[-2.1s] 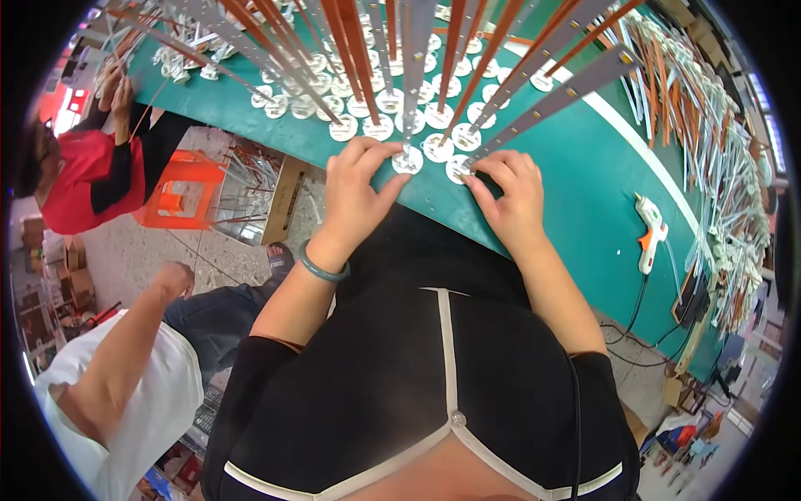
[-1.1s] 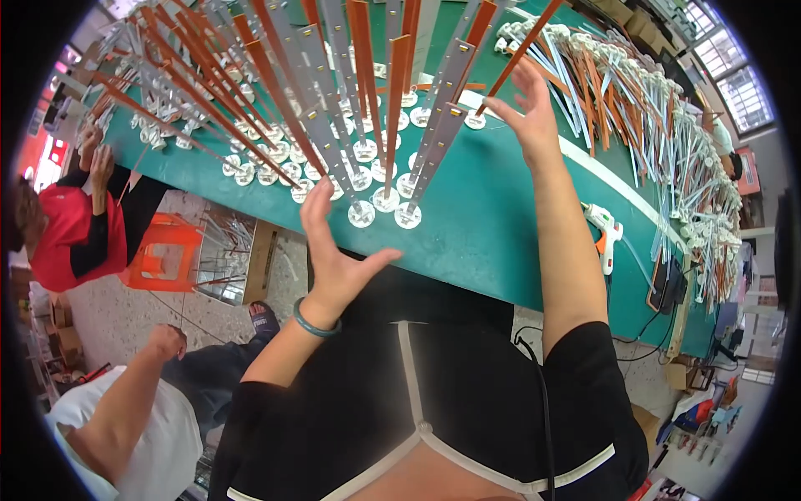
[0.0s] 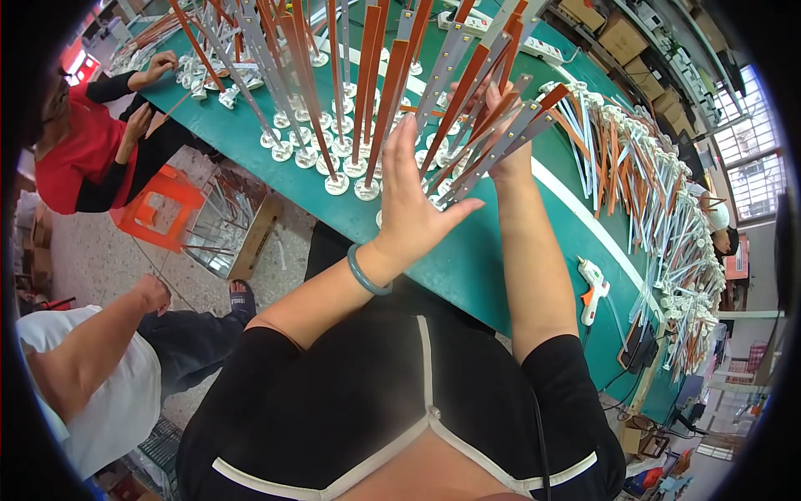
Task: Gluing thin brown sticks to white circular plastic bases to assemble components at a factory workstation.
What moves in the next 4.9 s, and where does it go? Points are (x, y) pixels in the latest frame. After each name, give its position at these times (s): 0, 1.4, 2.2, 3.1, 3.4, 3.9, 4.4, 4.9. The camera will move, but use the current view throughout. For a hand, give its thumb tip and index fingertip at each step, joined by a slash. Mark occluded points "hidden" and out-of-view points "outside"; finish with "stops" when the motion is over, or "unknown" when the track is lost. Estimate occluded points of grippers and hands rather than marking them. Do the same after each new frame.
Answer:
bundle of brown LED strips on white bases: (466, 144) (555, 214) (668, 135) (642, 152) (652, 145) (640, 140) (648, 160) hidden
left hand: (475, 202)/(411, 116) (426, 244)/(424, 193) (417, 262)/(428, 244) (415, 261)/(430, 246) (411, 265)/(427, 249) (412, 263)/(427, 246) (425, 260)/(435, 248) (437, 252)/(443, 242)
right hand: (487, 87)/(477, 77) (606, 181)/(590, 183) (708, 173)/(698, 156) (680, 163)/(674, 157) (689, 155)/(683, 149) (679, 165)/(675, 152) (668, 168)/(668, 164) (661, 193)/(659, 186)

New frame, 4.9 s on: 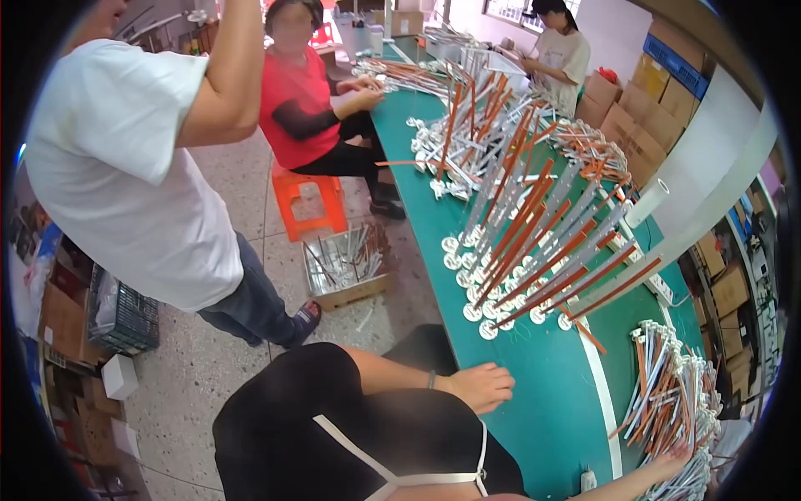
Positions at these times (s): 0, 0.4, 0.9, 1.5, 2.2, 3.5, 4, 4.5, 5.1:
left hand: (496, 401)/(506, 396) (488, 397)/(497, 393) (459, 343)/(466, 339) (453, 343)/(461, 340) (454, 342)/(462, 339) (445, 256)/(445, 239) (447, 256)/(448, 240) (448, 256)/(446, 239) (445, 250)/(445, 241)
right hand: (687, 445)/(689, 438) (553, 371)/(554, 372) (536, 334)/(548, 320) (541, 326)/(549, 317) (567, 322)/(576, 320) (569, 332)/(577, 326) stops

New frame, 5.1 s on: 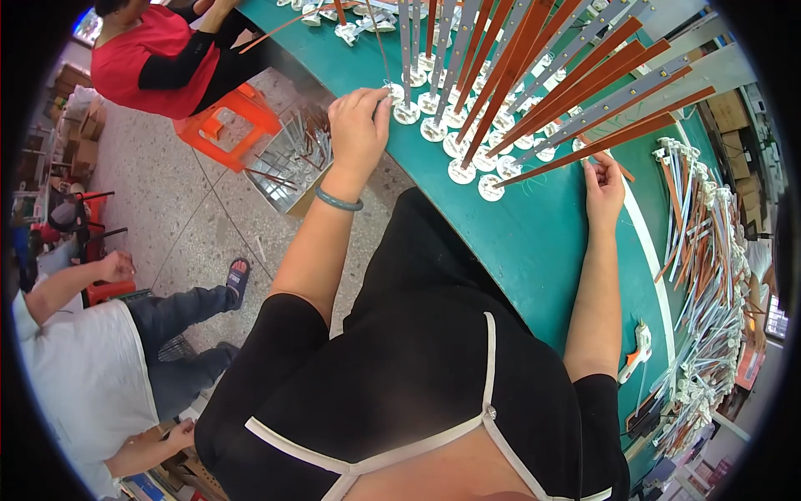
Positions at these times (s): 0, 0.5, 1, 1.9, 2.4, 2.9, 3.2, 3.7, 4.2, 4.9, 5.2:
LED strip on a white round base: (382, 53) (378, 51) (412, 51) (379, 42) (368, 59) (386, 41) stops
left hand: (392, 103)/(387, 93) (392, 99)/(379, 92) (392, 101)/(375, 85) (389, 111)/(370, 85) (377, 114)/(371, 93) (376, 115)/(379, 82) (379, 108)/(371, 74) (317, 114)/(319, 116) (444, 168)/(436, 139) (539, 182)/(486, 83) (559, 163)/(519, 63)
right hand: (587, 162)/(592, 154) (585, 162)/(591, 155) (584, 163)/(590, 155) (420, 214)/(415, 185) (386, 124)/(372, 105) (468, 260)/(458, 254) (487, 284)/(482, 277) (530, 263)/(531, 238) (602, 117)/(620, 97) (599, 86)/(589, 67) (604, 87)/(580, 66)

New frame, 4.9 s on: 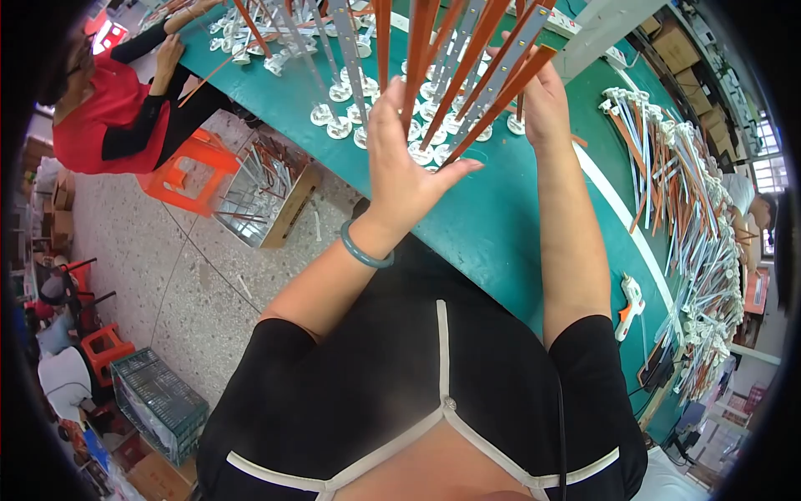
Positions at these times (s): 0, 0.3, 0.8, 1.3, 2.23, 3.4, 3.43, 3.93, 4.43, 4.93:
bundle of brown LED strips on white bases: (466, 88) (473, 76) (479, 146) (454, 193) (454, 212) (453, 199) (457, 194) (453, 217) (481, 210) (528, 227)
brown strip on a white round base: hidden hidden hidden (511, 179) (490, 181) hidden hidden hidden hidden hidden
brown LED strip on a white round base: (543, 65) (543, 65) (543, 65) (543, 65) (522, 79) hidden hidden hidden hidden hidden
LED strip on a white round base: hidden hidden hidden hidden hidden (447, 49) (447, 49) (503, 80) (540, 105) (524, 134)
left hand: (475, 162)/(397, 81) (491, 139)/(425, 54) (518, 165)/(518, 118) (489, 178)/(495, 158) (499, 215)/(504, 200) (496, 223)/(491, 210) (495, 219)/(490, 209) (486, 214)/(492, 204) (510, 193)/(516, 172) (543, 205)/(540, 164)
right hand: (517, 54)/(505, 38) (519, 53)/(494, 40) (517, 144)/(512, 128) (523, 180)/(527, 163) (468, 120)/(497, 66) (497, 161)/(477, 123) (505, 149)/(484, 113) (459, 76)/(463, 78) (526, 158)/(525, 150) (536, 206)/(535, 200)

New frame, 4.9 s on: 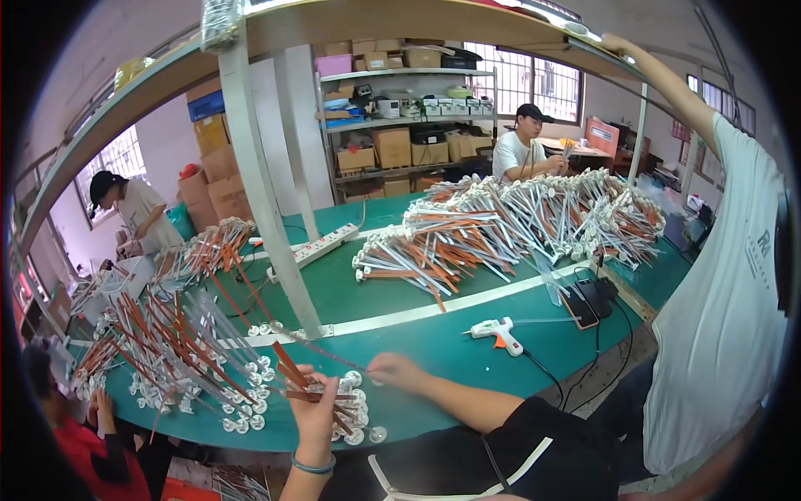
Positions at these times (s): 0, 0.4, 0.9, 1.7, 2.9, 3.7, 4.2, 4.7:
bundle of brown LED strips on white bases: (325, 398) (328, 405) (333, 398) (329, 396) (400, 356) (435, 382) (432, 377) (421, 275)
left hand: (335, 381)/(311, 368) (331, 384)/(310, 370) (351, 386)/(337, 366) (328, 377)/(328, 379) (340, 390)/(348, 383) (364, 375)/(362, 361) (368, 379)/(360, 360) (347, 411)/(339, 396)
right hand: (370, 376)/(369, 374) (367, 398)/(354, 382) (348, 421)/(316, 388) (592, 111)/(600, 90) (408, 340)/(416, 344) (454, 411)/(437, 392) (444, 407)/(431, 387) (425, 235)/(423, 246)

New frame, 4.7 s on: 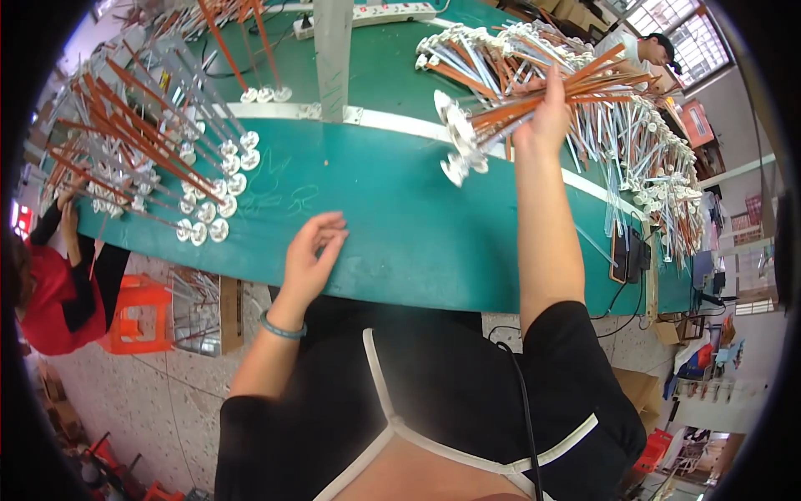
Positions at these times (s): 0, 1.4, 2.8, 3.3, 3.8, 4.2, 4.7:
bundle of brown LED strips on white bases: (526, 110) (521, 30) (546, 69) (537, 69) stops
left hand: (341, 239)/(338, 215) (333, 254)/(337, 245) (328, 250)/(333, 242) (329, 248)/(333, 240) (329, 249)/(333, 241) (320, 249)/(323, 242) (352, 239)/(355, 230)
right hand: (554, 70)/(543, 80) (557, 41)/(543, 32) (575, 56)/(569, 76) (609, 95)/(634, 111) (518, 89)/(528, 43) (504, 61)/(519, 36) (509, 80)/(511, 43)

